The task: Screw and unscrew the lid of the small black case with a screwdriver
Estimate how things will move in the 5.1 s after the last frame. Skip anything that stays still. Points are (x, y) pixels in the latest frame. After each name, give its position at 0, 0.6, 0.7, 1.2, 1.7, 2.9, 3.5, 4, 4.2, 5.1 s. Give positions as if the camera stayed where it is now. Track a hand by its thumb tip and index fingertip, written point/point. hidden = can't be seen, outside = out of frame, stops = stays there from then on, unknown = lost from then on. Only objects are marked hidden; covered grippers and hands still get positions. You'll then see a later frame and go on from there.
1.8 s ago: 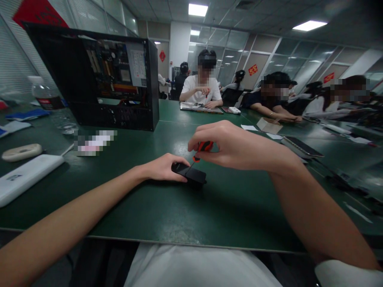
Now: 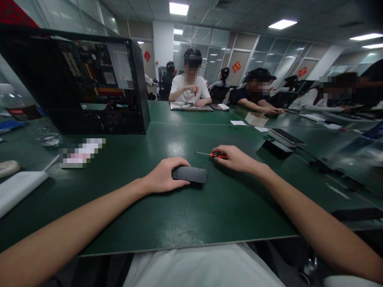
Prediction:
orange and black screwdriver: (214, 155) (227, 163) (227, 164) (225, 166) (215, 169) (205, 166) stops
small black case: (190, 176) (189, 176) (189, 176) (189, 177) (188, 176) (190, 177) (190, 178) (185, 173) (184, 173) (234, 144)
flat black case lid: (190, 173) (189, 170) (189, 170) (189, 171) (188, 170) (190, 172) (190, 171) (184, 163) (184, 157) (177, 158)
left hand: (189, 183)/(190, 170) (194, 177)/(193, 168) (194, 178)/(194, 168) (193, 178)/(193, 169) (193, 178)/(193, 168) (188, 182)/(191, 169) (189, 179)/(190, 169) (185, 166)/(186, 161) (183, 158)/(184, 157) (177, 155)/(177, 156)
right hand: (215, 159)/(212, 155) (225, 166)/(223, 166) (225, 167)/(222, 168) (224, 169)/(222, 171) (210, 172)/(210, 175) (207, 169)/(201, 165) (208, 171)/(202, 169) (206, 170)/(204, 167) (205, 168)/(202, 165) (235, 151)/(237, 141)

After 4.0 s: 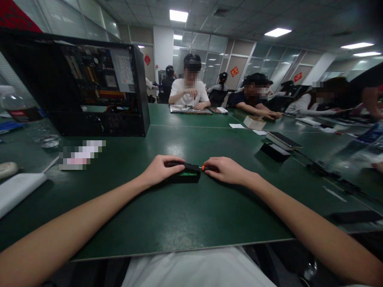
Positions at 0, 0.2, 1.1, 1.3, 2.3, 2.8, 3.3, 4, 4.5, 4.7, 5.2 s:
small black case: (185, 175) (185, 175) (233, 147) (288, 155) (305, 174) stops
flat black case lid: (184, 166) (184, 160) (177, 161) (187, 170) (195, 175) (310, 163) (309, 166) stops
left hand: (186, 168)/(186, 163) (183, 161)/(184, 159) (177, 158)/(177, 159) (184, 167)/(188, 165) (191, 174)/(193, 172) (191, 175)/(193, 176) (190, 177)/(194, 179) (191, 179)/(194, 182) stops
right hand: (206, 172)/(203, 170) (205, 171)/(202, 168) (234, 154)/(236, 144) (290, 158)/(300, 158) (203, 179)/(204, 179) (316, 165)/(315, 165) (308, 168)/(307, 167) (307, 166)/(306, 166) stops

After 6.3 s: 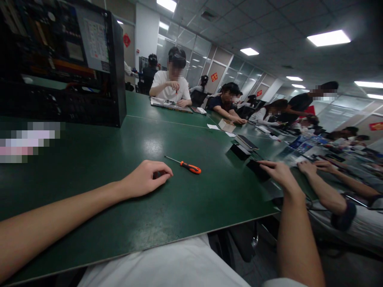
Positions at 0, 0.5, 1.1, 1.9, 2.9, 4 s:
small black case: (240, 152) (240, 152) (240, 152) (240, 152) (240, 152) (184, 173)
left hand: (170, 176)/(172, 178) (170, 177)/(172, 178) (169, 177)/(172, 178) (170, 178)/(172, 180) (169, 179)/(172, 180) (173, 181)/(175, 155)
right hand: (261, 166)/(257, 163) (265, 168)/(263, 166) (266, 167)/(264, 167) (264, 168)/(261, 167) (261, 166)/(255, 164) (187, 179)/(187, 170)

